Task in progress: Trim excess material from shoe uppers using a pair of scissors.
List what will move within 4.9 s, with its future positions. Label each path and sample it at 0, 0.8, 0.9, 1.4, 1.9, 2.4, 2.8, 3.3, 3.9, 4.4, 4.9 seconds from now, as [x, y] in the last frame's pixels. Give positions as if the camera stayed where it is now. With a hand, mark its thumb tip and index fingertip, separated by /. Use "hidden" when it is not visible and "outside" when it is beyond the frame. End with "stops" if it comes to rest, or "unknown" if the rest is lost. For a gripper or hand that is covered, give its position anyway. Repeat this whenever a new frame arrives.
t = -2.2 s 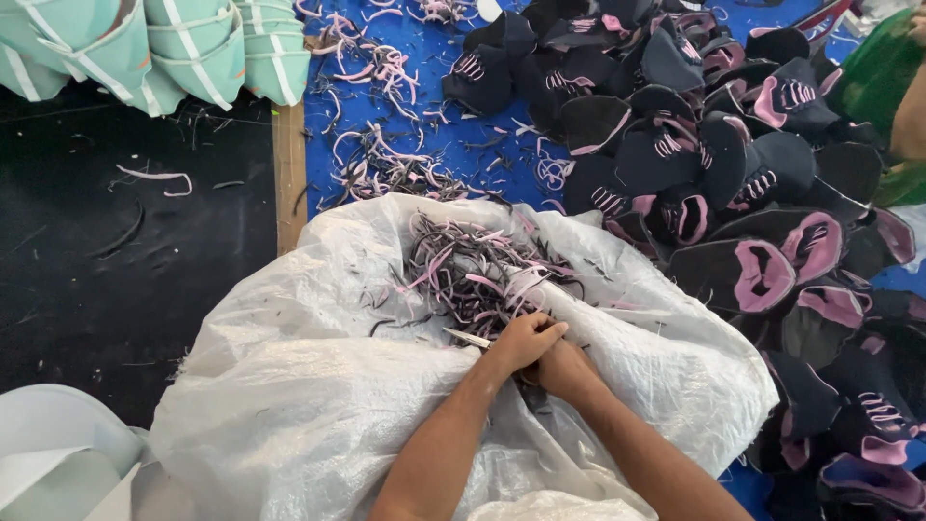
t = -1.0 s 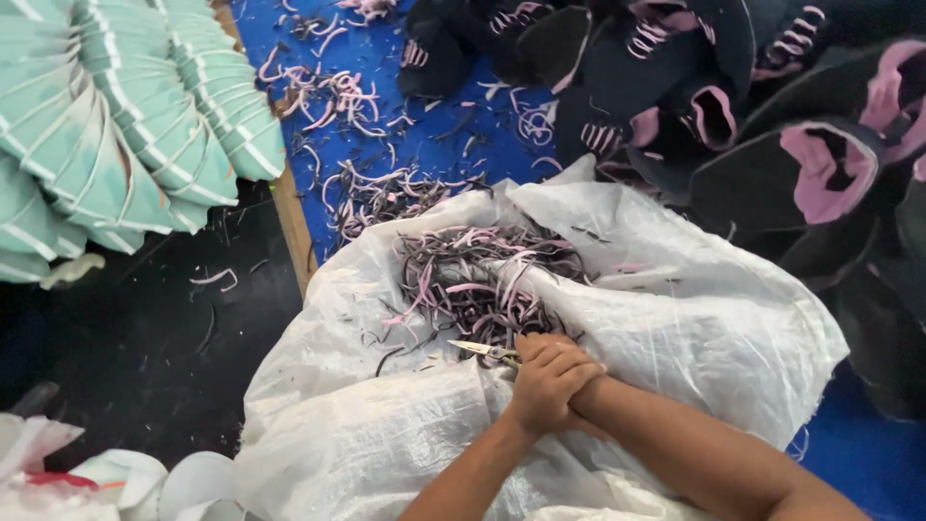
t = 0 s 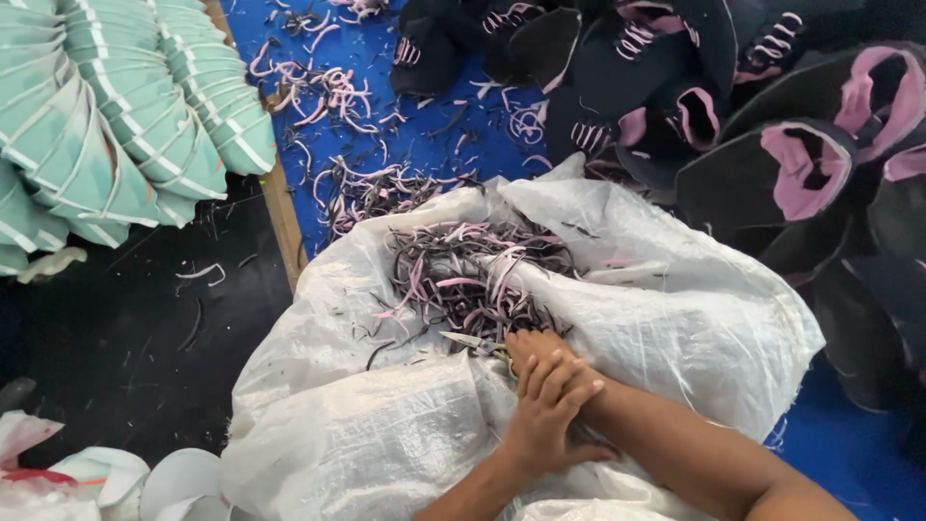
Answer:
scissors with yellowish handles: [488, 346] [494, 354] [494, 354] [494, 356] [494, 356] [496, 357] [497, 306] [530, 273] [523, 279] [532, 272] [524, 267]
navy shoe upper with pink lining: hidden hidden hidden hidden hidden hidden hidden hidden [475, 233] [492, 224] [438, 242]
left hand: [610, 444]/[594, 384] [609, 446]/[590, 389] [610, 446]/[590, 389] [610, 447]/[591, 389] [609, 447]/[590, 390] [604, 441]/[581, 382] [547, 398]/[508, 351] [360, 323]/[362, 318] [402, 316]/[396, 311] [476, 262]/[471, 248] [415, 270]/[420, 258]
right hand: [524, 367]/[518, 347] [526, 377]/[518, 358] [526, 371]/[513, 361] [524, 367]/[528, 359] [523, 367]/[529, 358] [521, 364]/[525, 359] [506, 338]/[503, 332] [542, 286]/[509, 310] [532, 288]/[501, 313] [543, 278]/[510, 303] [531, 279]/[501, 305]

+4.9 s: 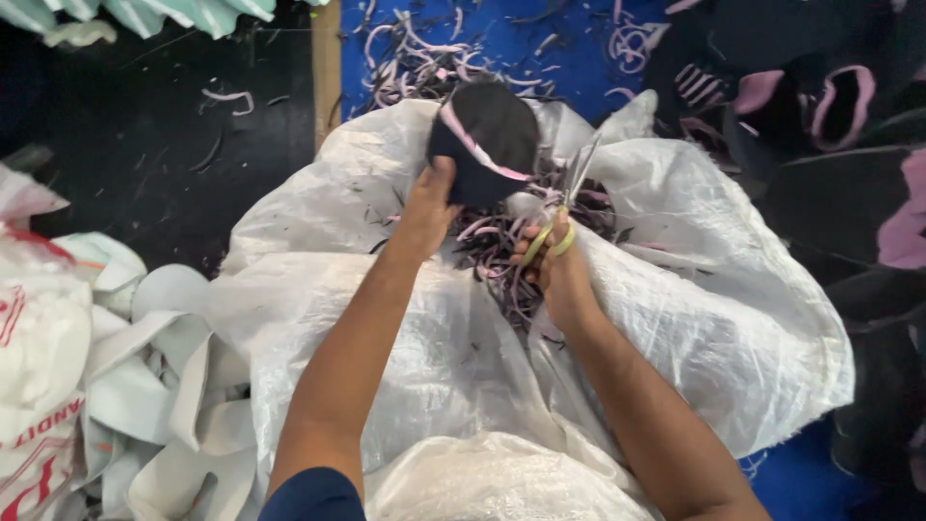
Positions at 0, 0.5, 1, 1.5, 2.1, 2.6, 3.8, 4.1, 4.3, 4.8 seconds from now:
scissors with yellowish handles: [566, 203] [534, 209] [517, 220] [513, 217] [493, 223] [509, 219] [528, 215] [512, 224] [502, 228] [474, 238]
navy shoe upper with pink lining: [485, 145] [414, 169] [416, 180] [408, 178] [417, 180] [421, 179] [489, 271] [482, 243] [454, 221] [428, 211]
left hand: [452, 167]/[462, 157] [344, 220]/[382, 191] [351, 220]/[384, 216] [342, 215]/[375, 233] [358, 225]/[397, 221] [361, 221]/[397, 223] [471, 311]/[494, 236] [491, 263]/[494, 237] [475, 237]/[487, 247] [418, 224]/[429, 225]
right hand: [567, 217]/[527, 234] [538, 221]/[514, 241] [512, 235]/[504, 251] [509, 238]/[501, 254] [470, 265]/[504, 257] [491, 256]/[500, 264] [513, 247]/[509, 253] [502, 254]/[502, 261] [487, 259]/[494, 264] [471, 285]/[508, 264]

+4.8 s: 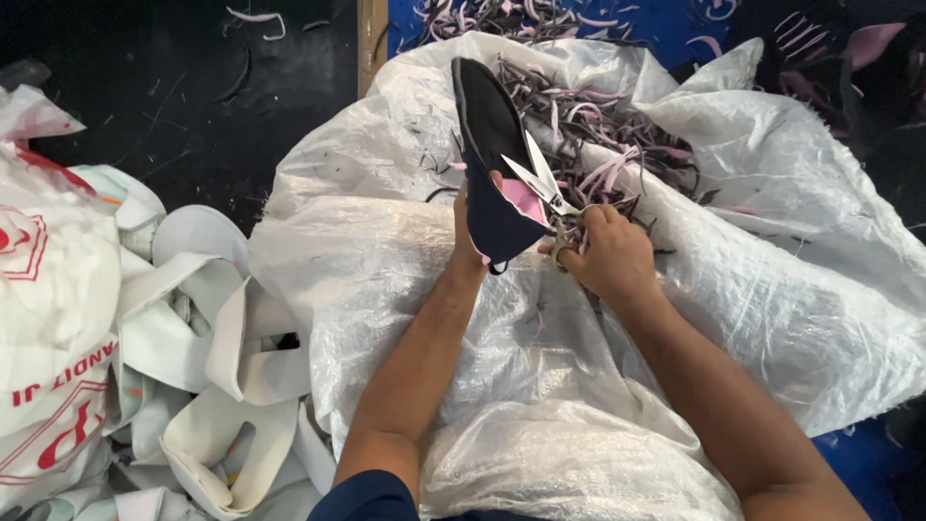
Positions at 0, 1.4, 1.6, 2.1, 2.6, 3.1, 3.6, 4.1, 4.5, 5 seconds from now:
scissors with yellowish handles: [551, 198] [574, 183] [584, 186] [596, 183] [593, 193] [609, 190] [599, 197] [616, 188] [631, 207] [630, 206]
navy shoe upper with pink lining: [498, 166] [516, 180] [518, 177] [514, 184] [458, 174] [474, 189] [477, 187] [473, 187] [494, 218] [493, 219]
left hand: [477, 180]/[489, 182] [533, 191]/[534, 176] [535, 192]/[528, 158] [523, 202]/[520, 177] [463, 217]/[463, 213] [483, 221]/[478, 170] [484, 221]/[479, 184] [479, 221]/[469, 169] [482, 254]/[483, 163] [479, 255]/[488, 186]
right hand: [546, 250]/[586, 228] [574, 234]/[595, 226] [576, 225]/[603, 232] [580, 227]/[613, 235] [585, 229]/[622, 235] [587, 229]/[623, 235] [588, 231]/[627, 240] [596, 225]/[626, 235] [636, 239]/[667, 229] [632, 234]/[660, 235]

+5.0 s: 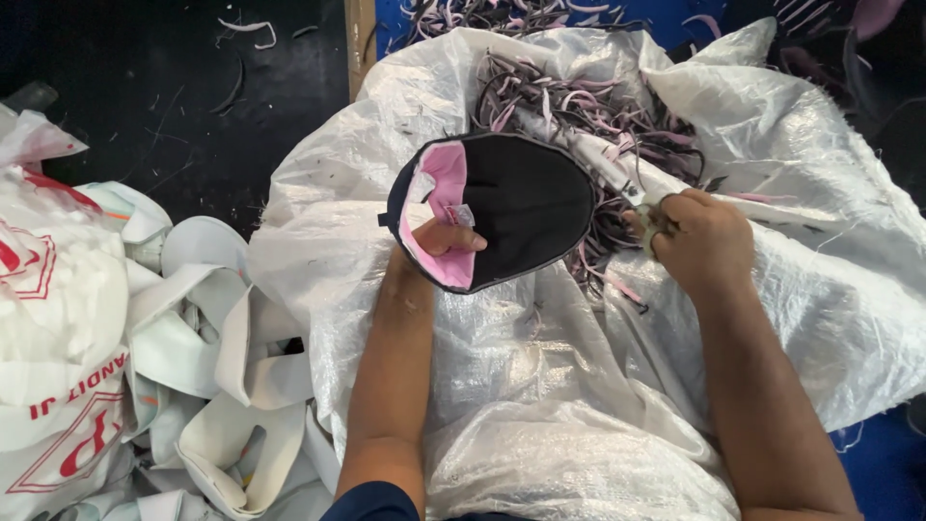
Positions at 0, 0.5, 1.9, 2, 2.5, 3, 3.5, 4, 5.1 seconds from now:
scissors with yellowish handles: [631, 192] [621, 198] [616, 210] [618, 206] [612, 211] [659, 182] [633, 183] [658, 166] [651, 154]
navy shoe upper with pink lining: [491, 211] [497, 222] [512, 247] [517, 243] [518, 246] [496, 156] [520, 172] [475, 147] [551, 173]
left hand: [477, 249]/[485, 179] [478, 257]/[479, 170] [501, 276]/[517, 202] [504, 273]/[520, 203] [515, 270]/[531, 209] [475, 190]/[477, 161] [493, 195]/[491, 161] [476, 195]/[476, 184] [505, 189]/[517, 177]
right hand: [634, 221]/[662, 222] [615, 234]/[655, 208] [614, 250]/[646, 222] [620, 242]/[647, 224] [628, 239]/[646, 231] [640, 229]/[633, 229] [624, 234]/[631, 237] [631, 202]/[637, 210] [630, 194]/[637, 206]

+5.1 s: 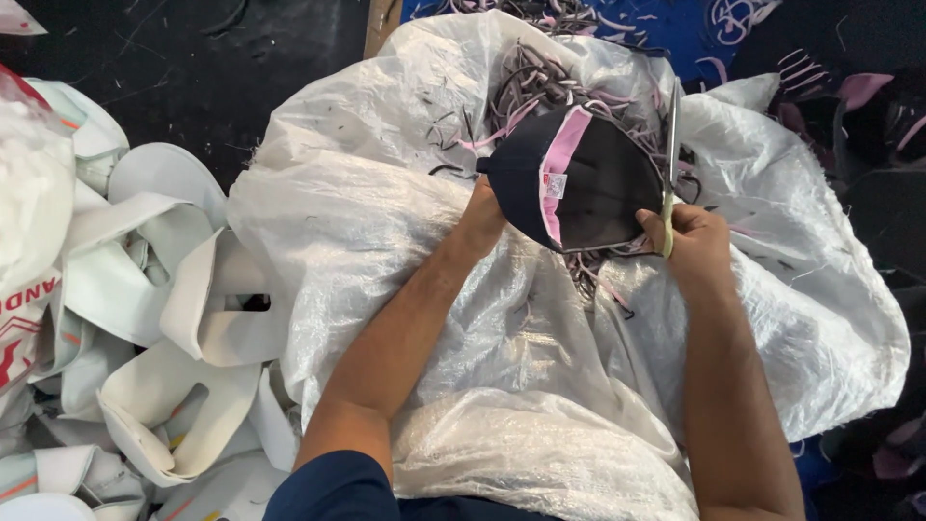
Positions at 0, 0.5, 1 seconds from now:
left hand: [529, 184]/[540, 176] [541, 186]/[542, 173] [550, 200]/[545, 190]

